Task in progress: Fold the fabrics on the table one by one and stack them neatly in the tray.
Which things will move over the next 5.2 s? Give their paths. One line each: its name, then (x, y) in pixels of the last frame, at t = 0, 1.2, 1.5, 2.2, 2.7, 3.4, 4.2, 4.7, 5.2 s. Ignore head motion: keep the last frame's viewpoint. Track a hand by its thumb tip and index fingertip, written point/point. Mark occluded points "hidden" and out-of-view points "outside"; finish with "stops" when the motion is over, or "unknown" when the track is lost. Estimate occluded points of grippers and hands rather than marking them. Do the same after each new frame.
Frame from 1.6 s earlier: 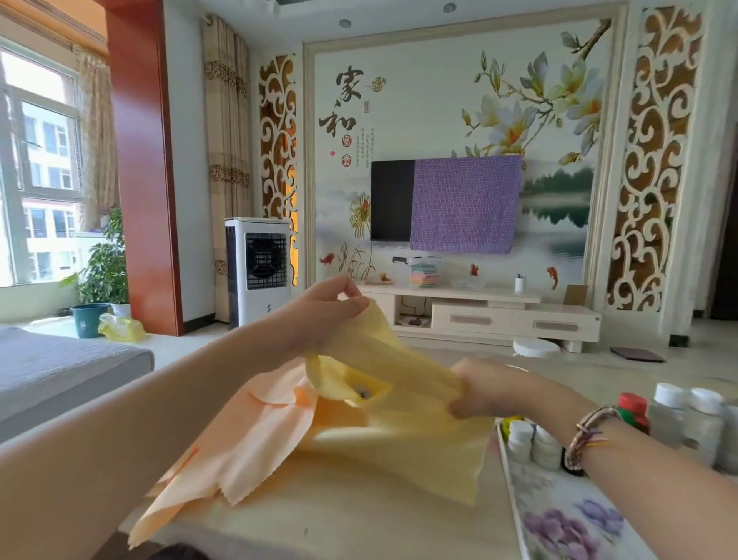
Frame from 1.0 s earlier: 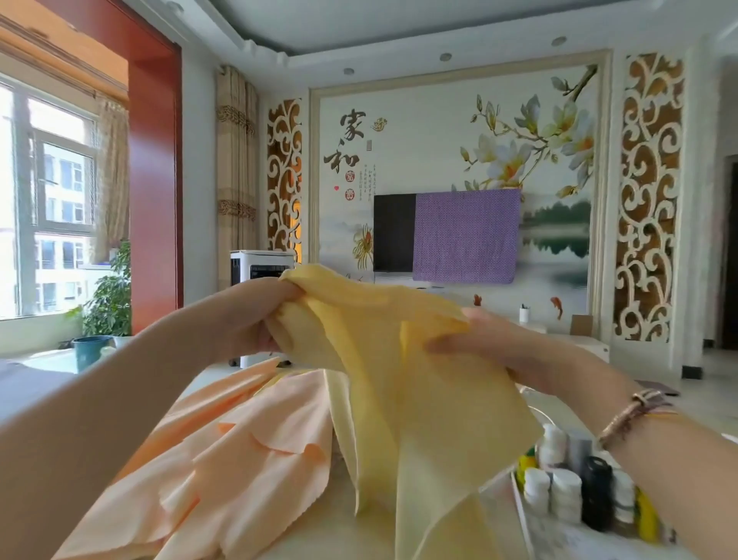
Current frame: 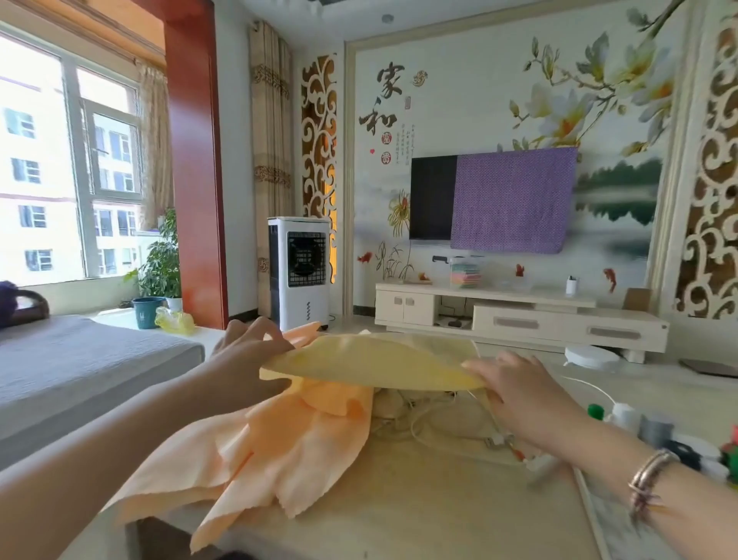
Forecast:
yellow cloth: (375, 361) (377, 517) (386, 512) (367, 510) (377, 505) (368, 504) (366, 501) (371, 490) (368, 481)
left hand: (290, 381)/(300, 361) (295, 433)/(291, 438) (299, 419)/(294, 424) (281, 407)/(279, 401) (258, 413)/(251, 410) (270, 417)/(237, 420) (293, 418)/(288, 403) outside/(383, 535) (299, 535)/(330, 513)
right hand: (491, 381)/(453, 364) (476, 436)/(479, 441) (483, 431)/(484, 431) (406, 441)/(404, 432) (406, 442)/(405, 435) (423, 433)/(428, 434) (424, 469)/(428, 456) outside/(440, 523) (468, 500)/(475, 508)

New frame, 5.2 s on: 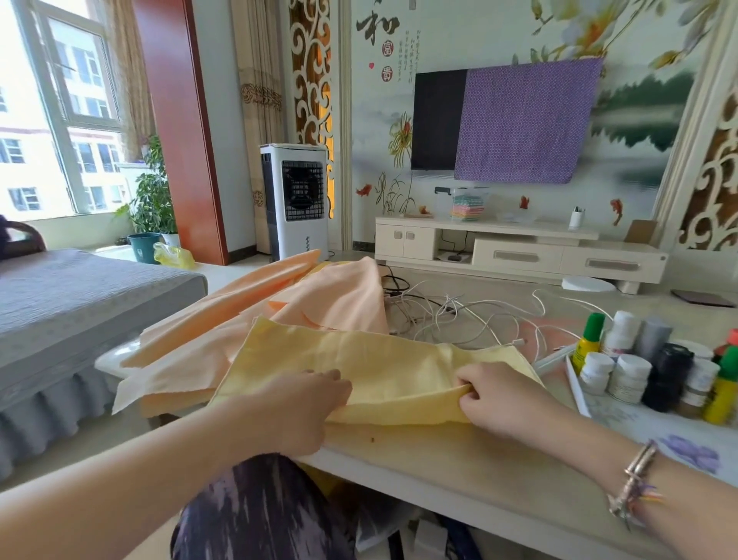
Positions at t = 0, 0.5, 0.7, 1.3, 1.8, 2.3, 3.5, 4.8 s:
yellow cloth: (375, 379) (383, 355) (377, 353) (368, 352) (374, 349) (370, 350) (348, 351) (369, 356)
left hand: (311, 423)/(339, 407) (312, 319)/(311, 330) (314, 322)/(311, 332) (427, 361)/(429, 350) (438, 376)/(427, 356) (443, 381)/(428, 354) (351, 336)/(350, 327) (386, 310)/(377, 309)
right hand: (470, 394)/(476, 399) (458, 336)/(460, 334) (457, 337)/(460, 332) (479, 348)/(483, 336) (470, 361)/(473, 341) (513, 381)/(502, 372) (364, 344)/(358, 325) (396, 328)/(380, 325)

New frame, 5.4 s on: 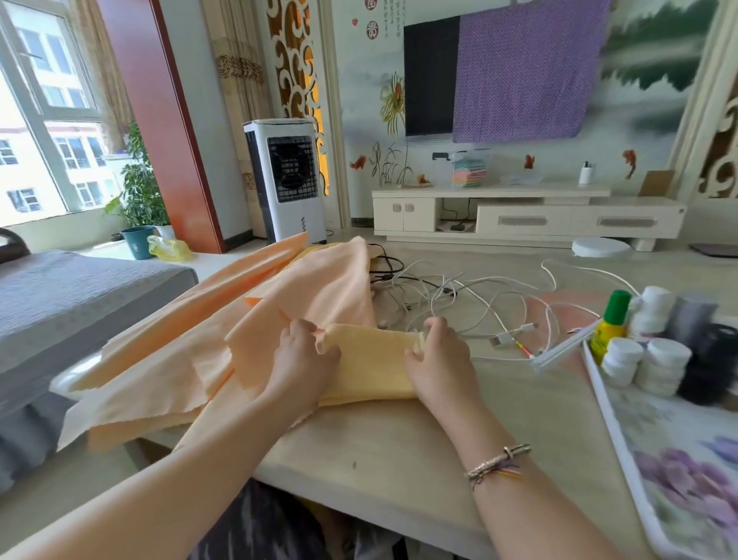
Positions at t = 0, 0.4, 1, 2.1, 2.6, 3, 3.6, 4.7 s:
yellow cloth: (369, 364) (376, 353) outside outside outside outside hidden hidden
bunch of peach fabrics: (242, 341) (242, 341) (242, 341) (242, 341) (242, 341) (242, 341) (216, 328) (209, 327)
left hand: (331, 341)/(316, 325) (349, 319)/(351, 331) (727, 260)/(685, 263) outside outside (677, 367)/(701, 359) (328, 361)/(351, 340) (293, 333)/(285, 326)
right hand: (411, 346)/(428, 323) (414, 349)/(436, 336) outside outside outside outside (369, 341)/(363, 329) (323, 330)/(294, 305)

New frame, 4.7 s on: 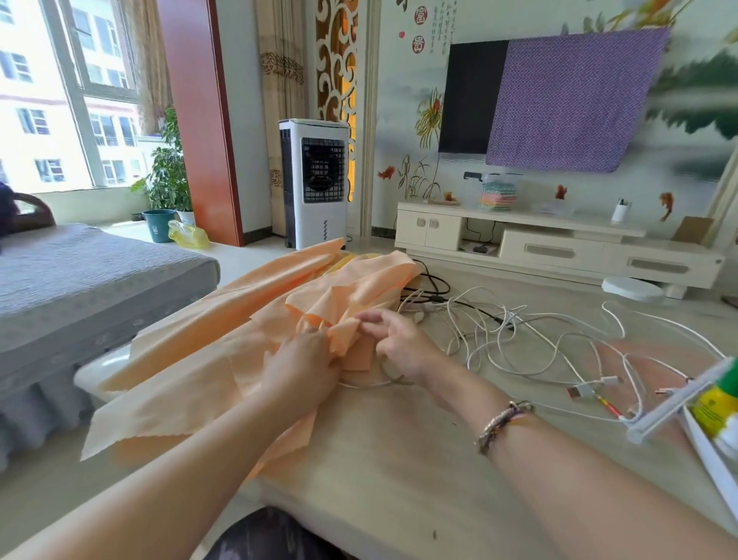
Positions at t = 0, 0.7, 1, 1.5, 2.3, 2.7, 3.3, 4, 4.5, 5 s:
yellow cloth: (343, 262) (343, 262) (383, 304) (384, 298) (411, 252) (499, 204) (633, 374) (512, 226) (524, 303) (504, 465)
bunch of peach fabrics: (271, 341) (264, 324) (267, 323) (271, 325) (257, 335) (306, 413) stops
left hand: (345, 352)/(334, 342) (265, 330)/(279, 325) (272, 324)/(285, 309) (277, 330)/(292, 309) (339, 330)/(327, 303) (437, 251)/(451, 243) outside (382, 84)/(406, 78) (297, 274)/(363, 263) (330, 403)/(360, 423)
right hand: (383, 355)/(352, 322) (348, 333)/(353, 314) (385, 332)/(395, 308) (390, 319)/(393, 320) (434, 188)/(439, 185) (601, 62)/(574, 51) (733, 159)/outside (707, 72)/(696, 61) (679, 340)/(719, 329) (667, 456)/(677, 480)

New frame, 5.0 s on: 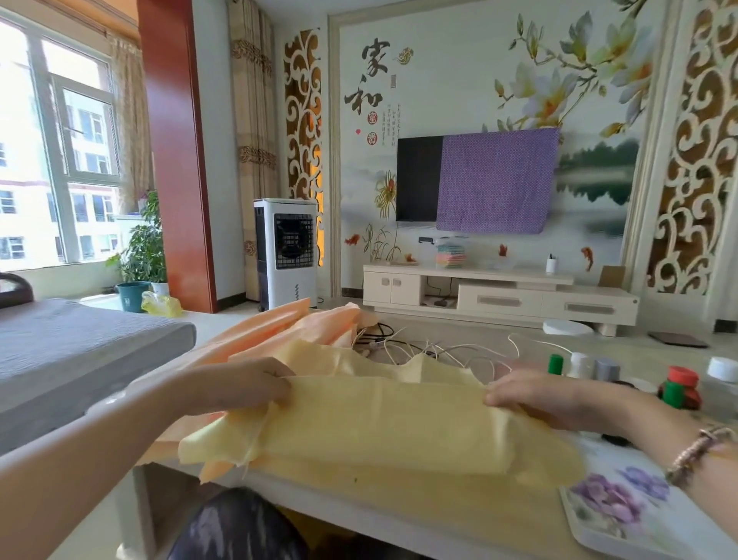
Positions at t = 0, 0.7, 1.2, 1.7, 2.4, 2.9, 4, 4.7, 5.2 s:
yellow cloth: (386, 416) (373, 423) (380, 429) (367, 421) (371, 411) (368, 410) (374, 436) (358, 431) (360, 430)
left hand: (286, 396)/(305, 405) (296, 359)/(291, 365) (307, 368)/(311, 355) (282, 354)/(280, 352) (323, 394)/(330, 393) (333, 456)/(349, 435) (311, 399)/(309, 399) (423, 430)/(428, 407) (425, 433)/(425, 407)
right hand: (480, 404)/(484, 417) (453, 376)/(459, 379) (453, 367)/(449, 357) (391, 387)/(392, 379) (395, 417)/(397, 399) (459, 448)/(421, 417) (456, 408)/(462, 399) (458, 417)/(464, 401) (482, 413)/(482, 410)

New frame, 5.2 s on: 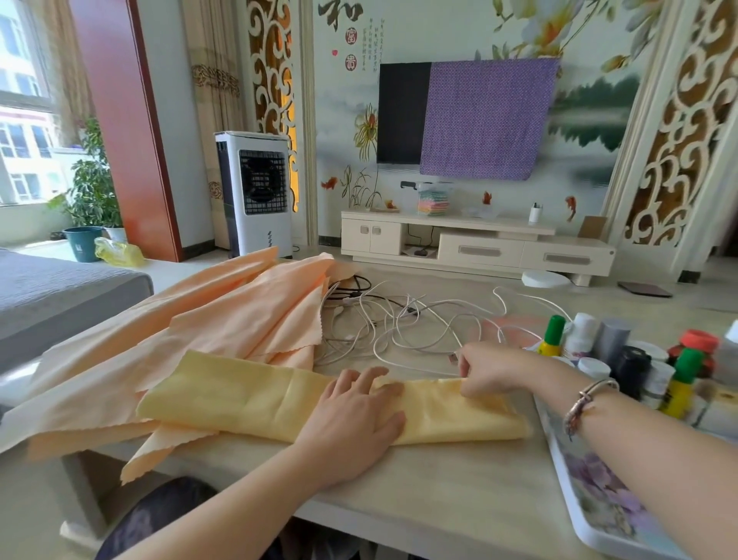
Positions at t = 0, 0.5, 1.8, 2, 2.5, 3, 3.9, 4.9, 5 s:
yellow cloth: (329, 402) (318, 399) (276, 403) (271, 401) (333, 402) (361, 406) (593, 336) outside outside
left hand: (404, 408)/(404, 375) (410, 423)/(406, 376) (209, 375)/(177, 348) (207, 383)/(177, 390) (356, 339)/(345, 332) (345, 408)/(353, 374) (568, 324)/(588, 331) outside outside
right hand: (469, 381)/(469, 376) (416, 340)/(418, 345) (300, 411)/(304, 373) (296, 417)/(303, 373) (366, 361)/(352, 358) (383, 387)/(390, 365) (635, 313)/(626, 307) outside outside

